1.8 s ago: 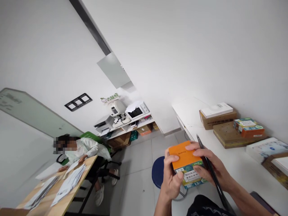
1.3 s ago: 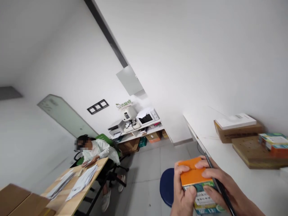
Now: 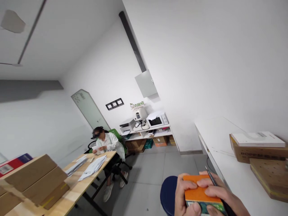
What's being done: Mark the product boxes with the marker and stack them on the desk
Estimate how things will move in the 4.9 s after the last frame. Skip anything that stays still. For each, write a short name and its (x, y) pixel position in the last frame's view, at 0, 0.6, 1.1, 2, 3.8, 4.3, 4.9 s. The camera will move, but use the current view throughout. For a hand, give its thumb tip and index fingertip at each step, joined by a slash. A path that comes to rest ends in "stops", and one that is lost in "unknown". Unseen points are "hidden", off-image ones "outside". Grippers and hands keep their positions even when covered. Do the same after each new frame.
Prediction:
orange and teal product box: (202, 194) (200, 195) (199, 193) (202, 199) (201, 187) (199, 199) (201, 193)
long black marker: (218, 191) (217, 189) (215, 189) (221, 198) hidden hidden (231, 197)
left hand: (197, 208)/(196, 190) (194, 202)/(194, 188) (194, 201)/(194, 187) (195, 200)/(195, 186) (211, 209)/(211, 205) (206, 209)/(208, 202) (193, 181)/(194, 178)
right hand: (210, 205)/(207, 195) (206, 198)/(204, 192) (206, 197)/(205, 192) (209, 196)/(206, 192) unknown

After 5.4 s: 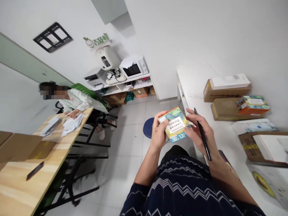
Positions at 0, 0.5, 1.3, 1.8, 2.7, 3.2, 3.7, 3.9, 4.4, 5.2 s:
orange and teal product box: (176, 125) (179, 125) (174, 125) (171, 130) (170, 126) (171, 126) (172, 126) (172, 127) (171, 128) (168, 126)
long black marker: (202, 134) (226, 138) (222, 126) (219, 129) (210, 119) (200, 123) (205, 125) (219, 131) (215, 136) (213, 131)
left hand: (169, 119)/(165, 113) (175, 130)/(170, 113) (168, 130)/(163, 115) (169, 131)/(162, 117) (168, 126)/(160, 116) (170, 126)/(161, 115) (172, 127)/(162, 117) (172, 126)/(162, 116) (172, 127)/(163, 117) (171, 129)/(159, 118)
right hand: (184, 128)/(186, 117) (213, 122)/(201, 116) (191, 120)/(185, 118) (185, 124)/(181, 123) (184, 115)/(181, 116) (184, 120)/(181, 119) (185, 121)/(182, 121) (185, 122)/(182, 121) (181, 125)/(179, 123) (190, 116)/(186, 111)

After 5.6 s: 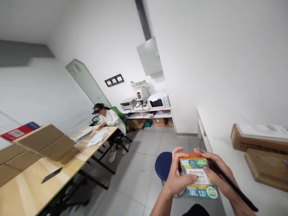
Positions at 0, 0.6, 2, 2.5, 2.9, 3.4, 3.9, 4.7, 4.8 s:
orange and teal product box: (198, 176) (198, 172) (193, 171) (192, 163) (188, 160) (186, 157) (193, 165) (196, 170) (197, 170)
long black marker: (229, 181) (223, 170) (217, 179) (217, 170) (216, 167) (211, 169) (241, 183) (228, 174) (228, 174)
left hand: (197, 179)/(188, 157) (200, 202)/(179, 148) (185, 169)/(177, 148) (191, 186)/(178, 147) (186, 164)/(179, 149) (187, 163)/(171, 144) (192, 173)/(180, 148) (197, 182)/(186, 152) (197, 182)/(186, 152)
right hand: (202, 164)/(200, 154) (198, 153)/(195, 151) (195, 162)/(193, 151) (199, 154)/(194, 153) (200, 151)/(189, 152) (195, 155)/(192, 151) (212, 158)/(207, 153) (201, 161)/(197, 159) (201, 161)/(197, 160)

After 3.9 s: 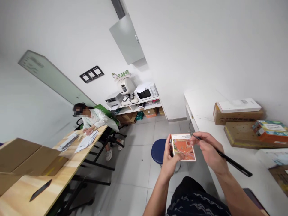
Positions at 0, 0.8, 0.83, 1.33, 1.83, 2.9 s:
orange and teal product box: (183, 148) (186, 151) (186, 152) (187, 153) (181, 151) (190, 143)
long black marker: (223, 155) (212, 150) (213, 150) (212, 151) (219, 145) (242, 163)
smartphone: (255, 200) (255, 200) (255, 200) (255, 200) (255, 200) (246, 189)
left hand: (182, 155)/(170, 135) (188, 162)/(176, 137) (187, 162)/(176, 137) (187, 162)/(175, 138) (182, 157)/(169, 138) (189, 148)/(179, 132)
right hand: (199, 139)/(194, 135) (189, 143)/(185, 143) (189, 144)/(185, 143) (189, 145)/(186, 144) (214, 147)/(215, 150) (245, 207)/(248, 201)

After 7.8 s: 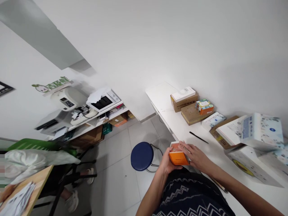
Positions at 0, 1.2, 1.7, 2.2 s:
orange and teal product box: (179, 154) (194, 109) stops
flat white box: (183, 94) (182, 93) (176, 96) (163, 89)
left hand: (171, 147)/(180, 150) (158, 154)/(162, 155) (152, 162)/(156, 162) (147, 159)/(152, 159)
right hand: (190, 158)/(177, 147) (175, 104)/(174, 102) (173, 101)/(177, 104) (166, 93)/(169, 96)

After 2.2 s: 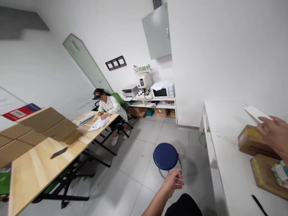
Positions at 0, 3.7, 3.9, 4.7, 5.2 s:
flat white box: (259, 115) (229, 165) (216, 165) (219, 171) (215, 171)
right hand: (257, 121)/(259, 127) (252, 167)/(249, 160) (241, 166)/(232, 161) (243, 176)/(247, 156) (240, 175)/(244, 156)

